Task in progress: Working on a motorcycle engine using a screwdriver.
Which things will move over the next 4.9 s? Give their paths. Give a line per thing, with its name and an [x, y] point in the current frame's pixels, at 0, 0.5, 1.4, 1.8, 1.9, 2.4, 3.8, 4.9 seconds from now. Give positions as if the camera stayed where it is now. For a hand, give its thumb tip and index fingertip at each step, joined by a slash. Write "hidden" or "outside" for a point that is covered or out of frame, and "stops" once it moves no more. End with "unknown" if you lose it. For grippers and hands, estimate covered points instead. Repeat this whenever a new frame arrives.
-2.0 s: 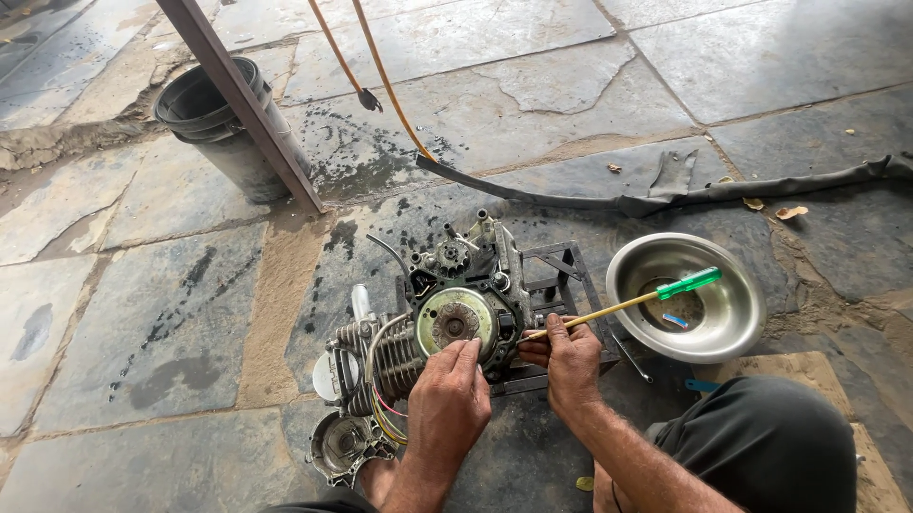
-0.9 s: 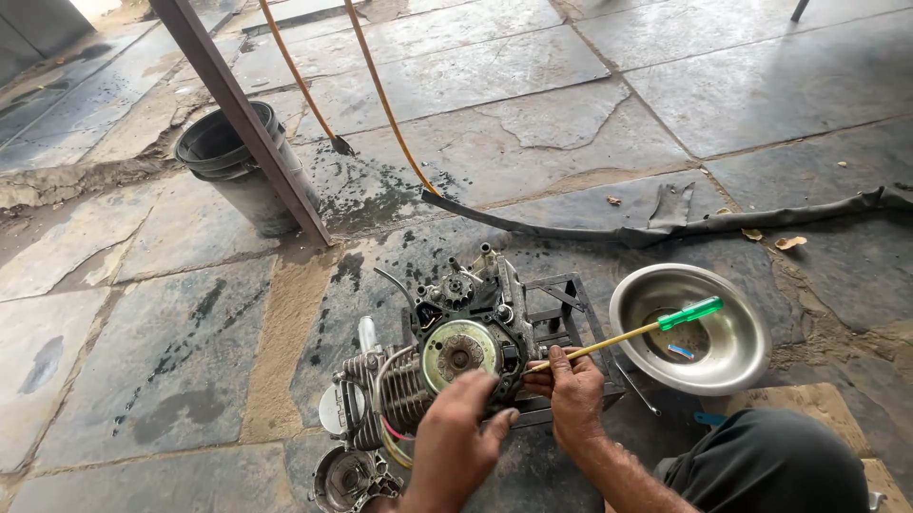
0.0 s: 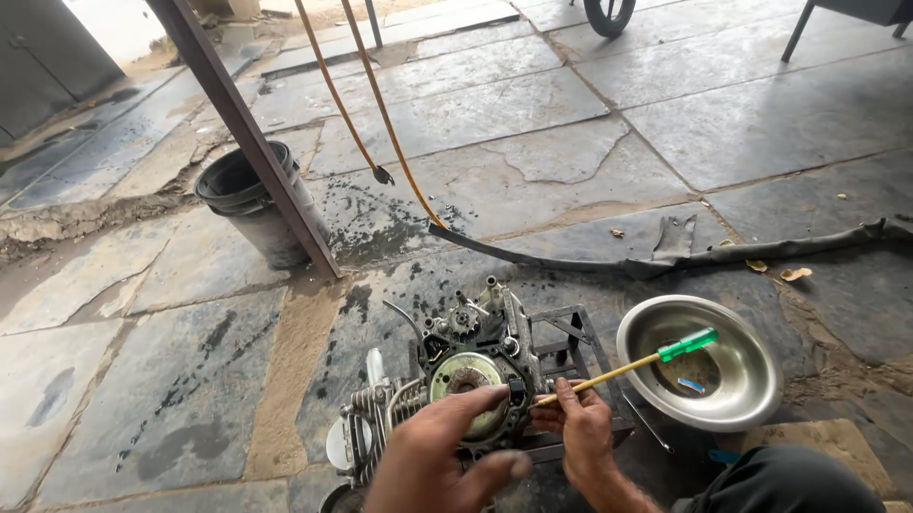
green-handled screwdriver with yellow shaft: [628, 368] [632, 371] [638, 379] [638, 374] [633, 376] [642, 382] [631, 369] [633, 384]
left hand: [520, 464]/[504, 394] [510, 460]/[483, 378] [513, 436]/[482, 377] [511, 437]/[483, 380] [510, 437]/[482, 379] [513, 437]/[481, 378] [515, 444]/[481, 378] [509, 438]/[480, 379]
right hand: [563, 379]/[556, 387] [553, 394]/[552, 389] [560, 392]/[559, 388] [555, 393]/[554, 391] [551, 394]/[549, 393] [553, 395]/[552, 392] [549, 397]/[548, 395] [543, 405]/[543, 401]

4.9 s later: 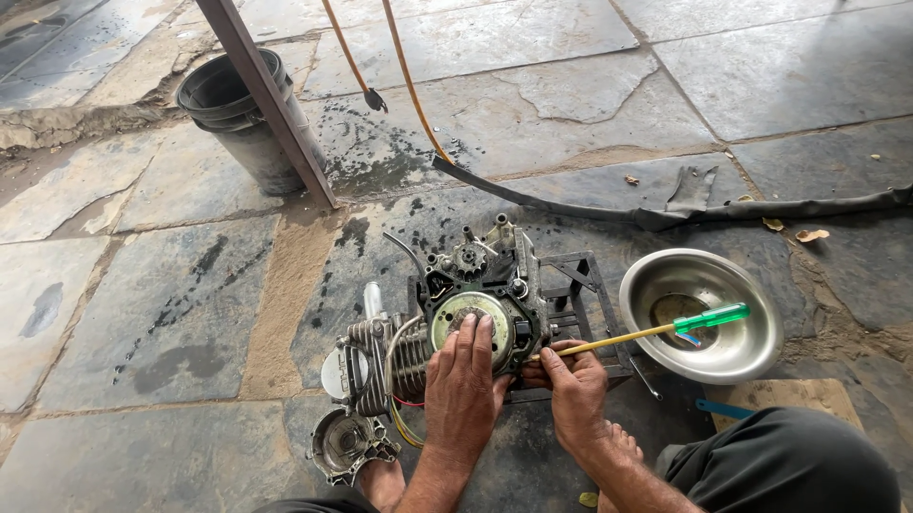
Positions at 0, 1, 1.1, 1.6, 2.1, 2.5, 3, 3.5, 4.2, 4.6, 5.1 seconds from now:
green-handled screwdriver with yellow shaft: [642, 335] [643, 340] [645, 343] [645, 352] [639, 351] [635, 348] [633, 352] [624, 355] [620, 365] [618, 362] [611, 370]
left hand: [511, 381]/[485, 322] [503, 387]/[486, 321] [503, 385]/[486, 322] [503, 385]/[484, 321] [499, 386]/[483, 321] [495, 389]/[482, 321] [478, 379]/[481, 322] [479, 380]/[481, 322] [427, 387]/[423, 315] [437, 392]/[411, 313] [452, 395]/[417, 315]
right hand: [547, 352]/[547, 348] [548, 356]/[548, 352] [547, 357]/[547, 353] [547, 360]/[548, 355] [545, 360]/[546, 357] [543, 360]/[544, 356] [539, 363]/[539, 361] [529, 367]/[530, 365] [523, 371]/[526, 371] [525, 370]/[527, 369] [519, 373]/[520, 373]

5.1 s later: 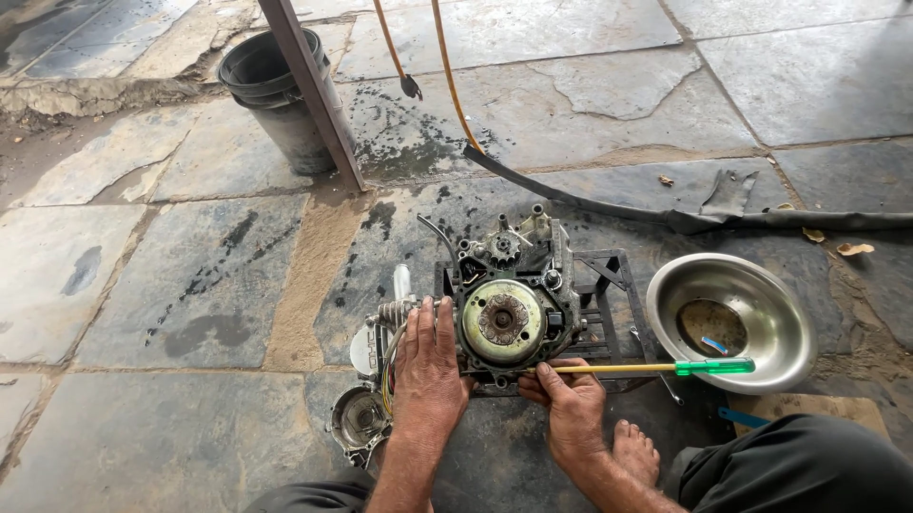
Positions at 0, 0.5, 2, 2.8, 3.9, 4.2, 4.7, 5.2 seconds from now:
green-handled screwdriver with yellow shaft: [639, 369] [630, 379] [621, 389] [651, 389] [652, 252] [661, 311] [658, 118] [608, 134]
left hand: [475, 381]/[447, 300] [477, 381]/[446, 301] [476, 353]/[455, 335] [462, 350]/[449, 335] [456, 349]/[447, 336] [452, 341]/[449, 333] [452, 288]/[449, 269] [475, 279]/[455, 253]
right hand: [544, 365]/[545, 365] [532, 371]/[533, 370] [524, 411]/[524, 411] [533, 412]/[533, 406] [548, 336]/[550, 327] [530, 338]/[528, 335] [561, 186]/[555, 197] [539, 190]/[537, 186]

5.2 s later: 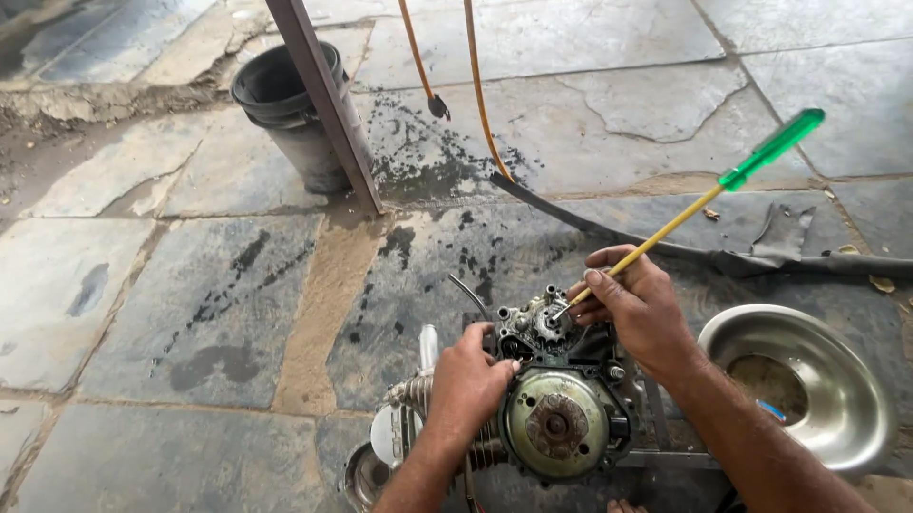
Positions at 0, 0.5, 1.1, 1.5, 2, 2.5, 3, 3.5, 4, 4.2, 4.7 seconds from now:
green-handled screwdriver with yellow shaft: [692, 211] [650, 228] [669, 232] [657, 218] [630, 204] [535, 251] [520, 257] [515, 260] [503, 282] stops
motorcycle engine: [534, 400] [532, 398] [524, 405] [523, 405] [522, 407] [511, 408] stops
left hand: [512, 366]/[487, 328] [500, 356]/[479, 316] [491, 374]/[475, 319] [491, 379]/[477, 319] [495, 379]/[478, 319] [494, 373]/[483, 320] [477, 364]/[477, 319] [415, 368]/[412, 357] [495, 429]/[499, 419] stops
right hand: [597, 270]/[593, 261] [564, 292]/[562, 293] [572, 289]/[567, 284] [599, 267]/[589, 254] [607, 220]/[584, 213] [521, 271]/[520, 266] [507, 283]/[506, 281] [503, 286]/[500, 282] [495, 298]/[495, 297] [493, 300]/[494, 297] [489, 302]/[488, 300]

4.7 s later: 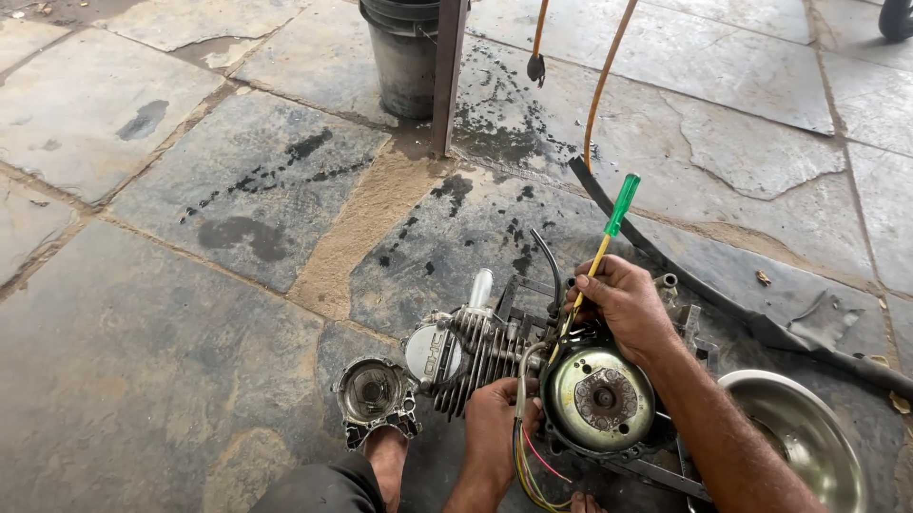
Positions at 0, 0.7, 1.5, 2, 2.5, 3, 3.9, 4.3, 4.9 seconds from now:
green-handled screwdriver with yellow shaft: [595, 264] [584, 265] [579, 266] [579, 267] [572, 272] [574, 271] [578, 267] [631, 243] [906, 293]
right hand: [580, 277]/[577, 275] [570, 279]/[568, 275] [564, 281]/[562, 278] [563, 282]/[562, 279] [559, 287]/[558, 285] [561, 286]/[560, 284] [563, 284]/[559, 281] [615, 255]/[608, 247] outside

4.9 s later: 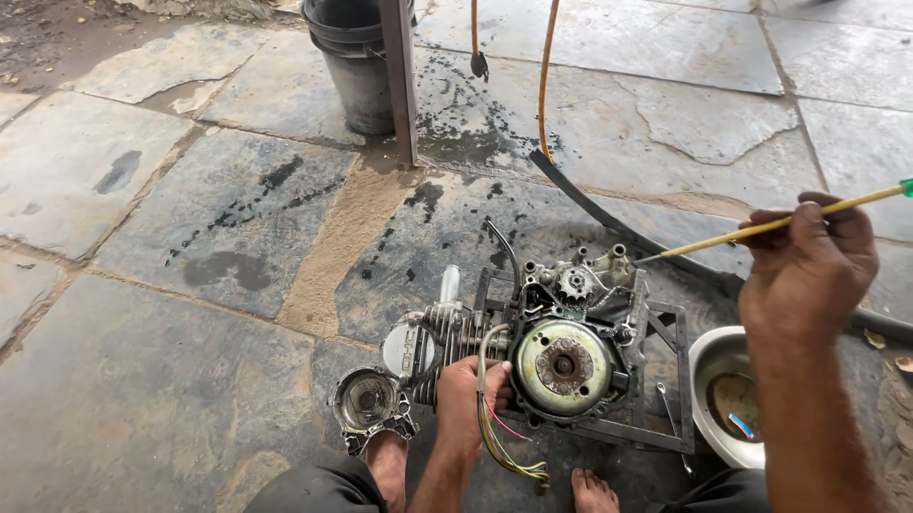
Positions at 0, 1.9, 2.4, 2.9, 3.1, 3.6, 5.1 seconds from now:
green-handled screwdriver with yellow shaft: [799, 219] hidden [654, 299] [650, 338] [647, 331] [668, 323] [725, 319]
motorcycle engine: [544, 352] hidden [547, 377] [560, 367] [564, 357] [567, 369] [578, 365]
right hand: [807, 211]/[804, 212] outside [635, 315]/[630, 282] [611, 345]/[626, 311] [613, 339]/[625, 311] [656, 325]/[670, 293] [700, 326]/[705, 310]

